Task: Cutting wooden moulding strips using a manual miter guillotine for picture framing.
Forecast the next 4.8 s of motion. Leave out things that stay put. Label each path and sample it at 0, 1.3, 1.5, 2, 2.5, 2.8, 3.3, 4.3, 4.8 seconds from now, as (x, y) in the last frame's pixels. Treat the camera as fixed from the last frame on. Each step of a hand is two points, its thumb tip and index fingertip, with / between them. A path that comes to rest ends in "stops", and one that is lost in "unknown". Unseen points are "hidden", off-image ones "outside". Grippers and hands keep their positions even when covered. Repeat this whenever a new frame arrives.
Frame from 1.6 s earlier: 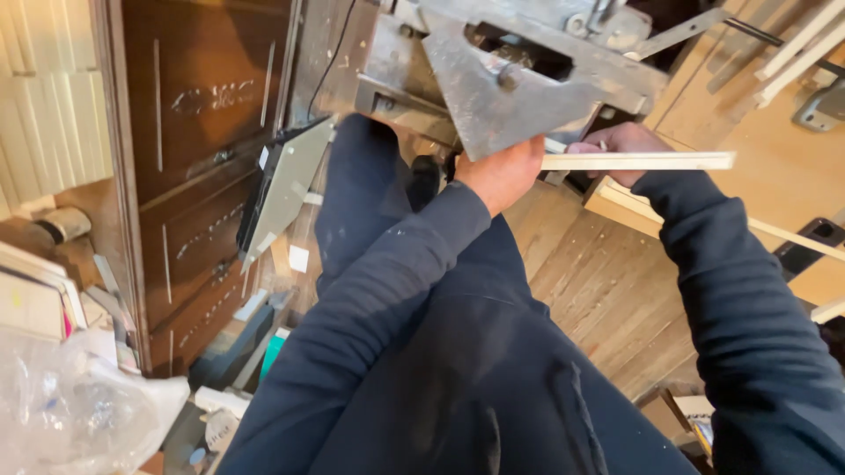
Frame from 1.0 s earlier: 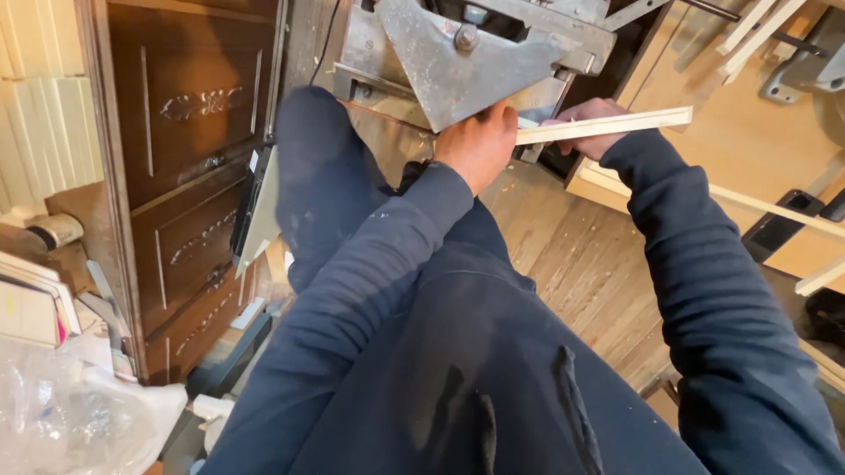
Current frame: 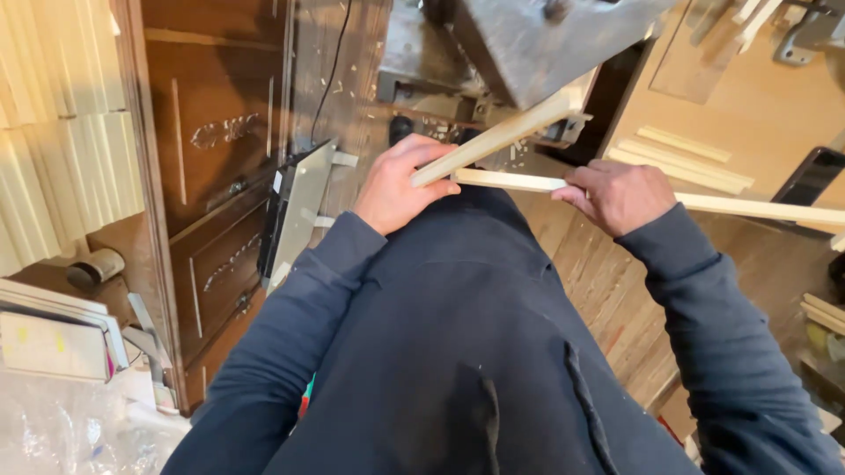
short wooden moulding strip: (499, 135) (276, 97) (270, 26) outside outside outside outside hidden hidden
long wooden moulding strip: (700, 202) (506, 193) (519, 144) (423, 80) (433, 84) (427, 81) (441, 83) (434, 72) (447, 68)
left hand: (453, 188)/(451, 155) (260, 143)/(245, 136) (256, 91)/(237, 82) (264, 53)/(247, 38) (263, 44)/(248, 30) (259, 52)/(241, 37) (174, 28)/(184, 11) (286, 46)/(313, 40) (279, 46)/(307, 33)
right hand: (554, 197)/(574, 187) (517, 210)/(532, 195) (537, 163)/(545, 147) (526, 108)/(537, 100) (514, 119)/(545, 113) (507, 114)/(521, 80) (507, 113)/(517, 69) (508, 101)/(523, 95) (470, 117)/(471, 96)

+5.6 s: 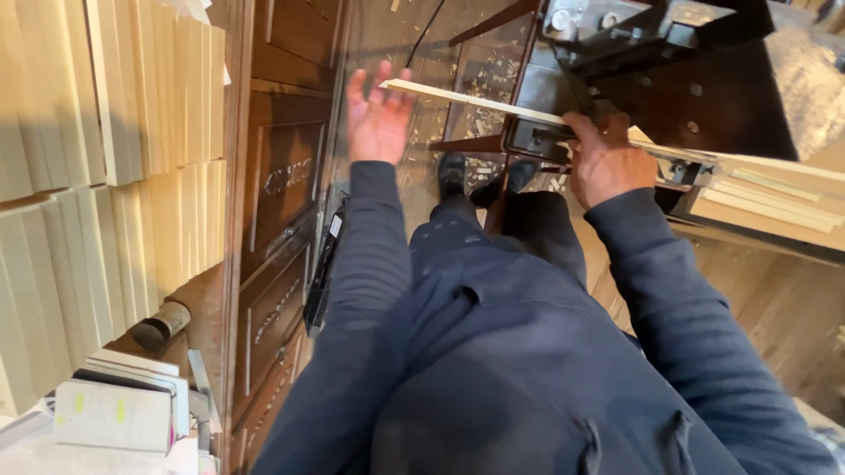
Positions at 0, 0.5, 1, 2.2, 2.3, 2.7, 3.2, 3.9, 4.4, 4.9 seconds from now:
long wooden moulding strip: (548, 117) (536, 120) (535, 121) (548, 116) (549, 114) (556, 108) (639, 112) (729, 114) (641, 112) (647, 108)
left hand: (378, 99)/(363, 71) (390, 96)/(386, 80) (393, 95)/(388, 80) (396, 87)/(391, 74) (396, 85)/(390, 73) (388, 91)/(388, 74) (551, 150)/(553, 142) (575, 192)/(586, 170) (574, 172)/(589, 170) (562, 92)/(565, 89)
right hand: (574, 149)/(568, 119) (564, 152)/(558, 121) (559, 153)/(556, 119) (562, 157)/(568, 112) (563, 156)/(571, 111) (566, 152)/(577, 106) (571, 149)/(596, 92) (570, 136)/(588, 80) (582, 142)/(593, 91) (585, 140)/(599, 94)

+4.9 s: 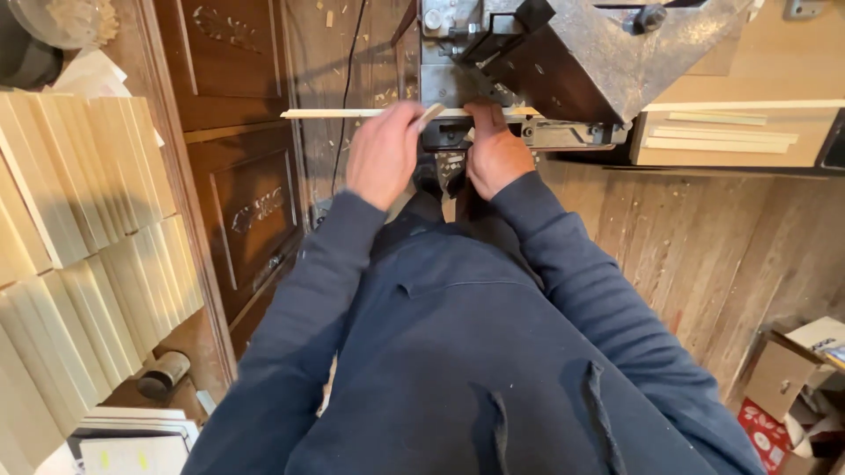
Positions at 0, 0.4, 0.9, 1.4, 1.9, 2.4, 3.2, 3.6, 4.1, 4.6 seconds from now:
long wooden moulding strip: (518, 111) (519, 104) (511, 101) (513, 98) (513, 97) (511, 97) (511, 97) (511, 93) (432, 107) (415, 117)
left hand: (419, 122)/(425, 118) (444, 84)/(448, 83) (453, 98)/(453, 94) (451, 98)/(450, 94) (452, 97)/(448, 94) (453, 98)/(451, 96) (453, 95)/(444, 94) (453, 92)/(448, 89) (342, 116)/(336, 103) (283, 124)/(274, 102)
right hand: (473, 150)/(472, 108) (476, 151)/(471, 106) (471, 137)/(474, 96) (472, 125)/(469, 98) (475, 124)/(470, 100) (469, 126)/(468, 93) (466, 138)/(465, 83) (468, 136)/(467, 85) (464, 154)/(452, 99) (456, 154)/(442, 108)

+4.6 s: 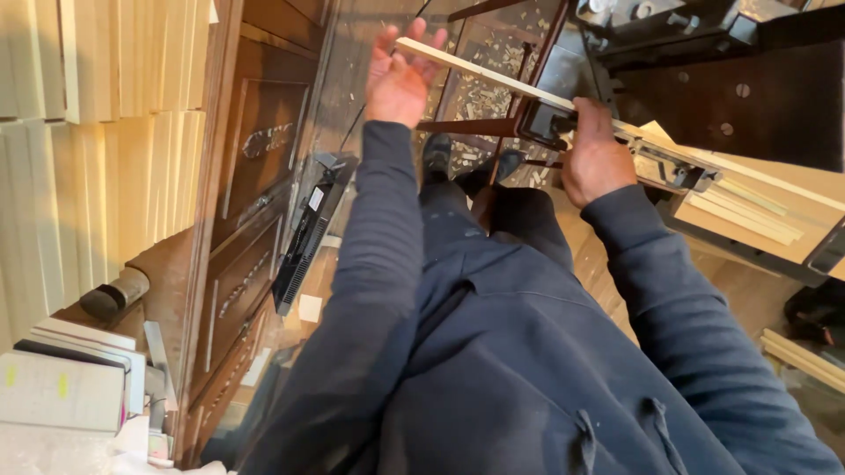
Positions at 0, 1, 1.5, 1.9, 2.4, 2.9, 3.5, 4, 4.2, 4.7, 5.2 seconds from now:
long wooden moulding strip: (554, 100) (558, 101) (575, 96) (655, 110) (642, 109) (630, 110) (607, 116) (594, 111) (597, 110) (597, 112) (604, 110)
left hand: (402, 61)/(398, 34) (400, 54)/(397, 41) (364, 44)/(360, 7) (594, 78)/(598, 68) (582, 91)/(582, 83) stops
right hand: (575, 152)/(581, 100) (574, 153)/(582, 101) (583, 151)/(597, 93) (581, 148)/(601, 90) (595, 154)/(612, 88) (683, 181)/(683, 158) (742, 148)/(736, 141) (738, 145)/(737, 147) (737, 138)/(736, 136) (675, 132)/(695, 112) (677, 130)/(693, 110)

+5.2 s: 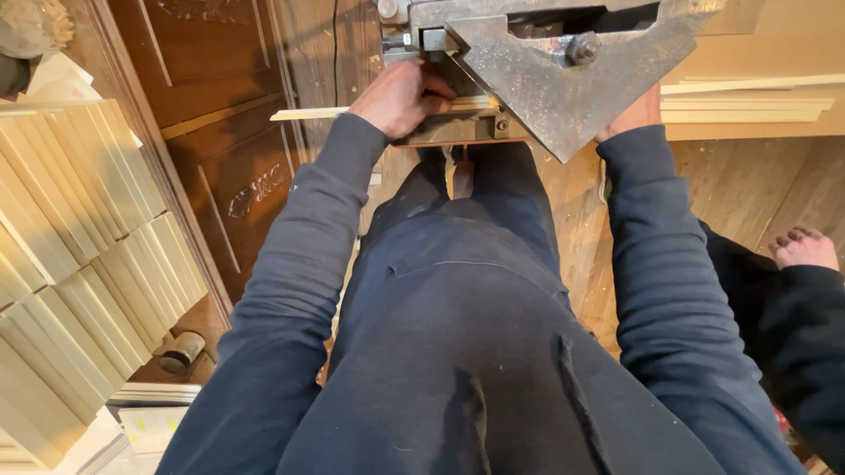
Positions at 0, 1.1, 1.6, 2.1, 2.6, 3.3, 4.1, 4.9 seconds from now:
right hand: (580, 94)/(590, 66) (581, 100)/(582, 75) (573, 92)/(579, 70) (573, 105)/(567, 79) (570, 109)/(569, 87) (564, 107)/(567, 79) (561, 109)/(563, 82) (564, 107)/(570, 86)

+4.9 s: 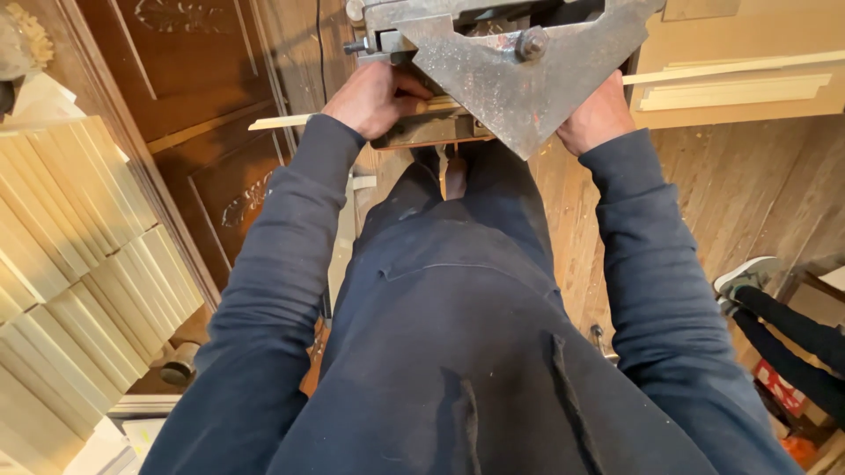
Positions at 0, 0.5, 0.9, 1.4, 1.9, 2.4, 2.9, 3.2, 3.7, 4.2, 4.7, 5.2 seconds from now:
long wooden moulding strip: (449, 106) (446, 105) (300, 117) (296, 117) (296, 116) (291, 112) (462, 90) stops
small wooden stick: (437, 99) hidden hidden hidden hidden hidden (439, 85) stops
left hand: (418, 107)/(424, 92) (417, 105)/(424, 92) (417, 106)/(423, 95) (416, 108)/(420, 90) (417, 106)/(419, 82) (417, 101)/(418, 76) (416, 92)/(420, 78) (421, 88)/(422, 73) stops
right hand: (539, 102)/(543, 81) (510, 96)/(509, 67) (510, 122)/(509, 79) (516, 105)/(503, 67) (505, 104)/(497, 64) (519, 94)/(528, 74) (539, 76)/(555, 42) (542, 81)/(555, 40) (540, 78)/(543, 58) (544, 83)/(546, 59) (540, 85)/(551, 55) (541, 90)/(544, 60)

